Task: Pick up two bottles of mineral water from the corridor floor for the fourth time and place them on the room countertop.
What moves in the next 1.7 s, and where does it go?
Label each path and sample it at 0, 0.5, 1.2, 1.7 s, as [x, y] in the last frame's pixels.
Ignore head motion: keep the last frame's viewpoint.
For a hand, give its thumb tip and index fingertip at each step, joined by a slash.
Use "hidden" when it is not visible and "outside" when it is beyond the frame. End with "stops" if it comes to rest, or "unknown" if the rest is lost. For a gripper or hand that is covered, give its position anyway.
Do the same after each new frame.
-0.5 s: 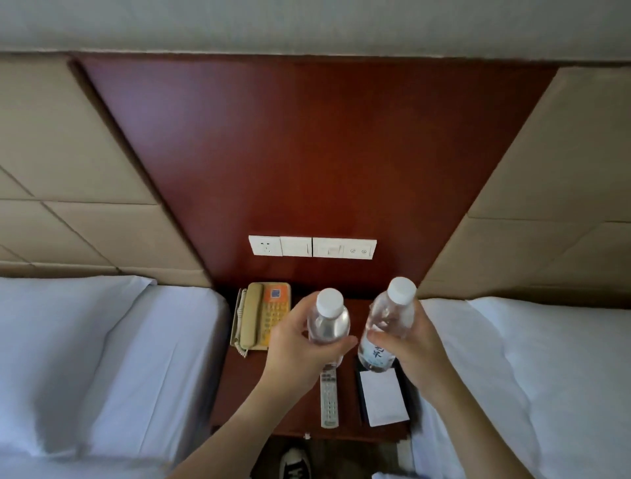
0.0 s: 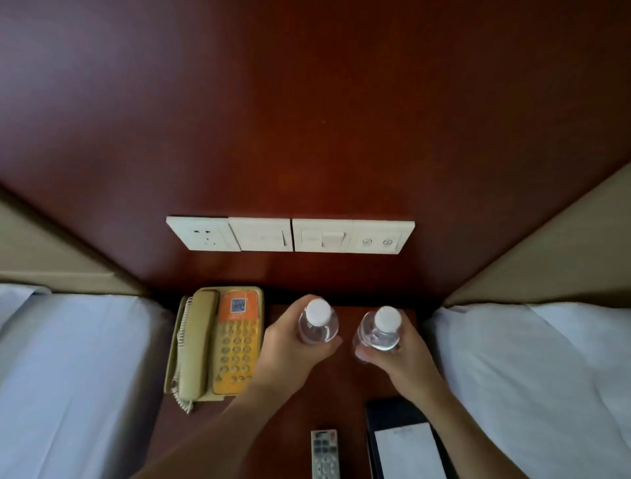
clear water bottle with white cap: [318, 326] [332, 331] [323, 315] [325, 309]
clear water bottle with white cap: [380, 333] [374, 328] [361, 311] [362, 309]
right hand: [357, 352]/[372, 321] [356, 348]/[366, 316] [346, 333]/[352, 302] [344, 334]/[352, 301]

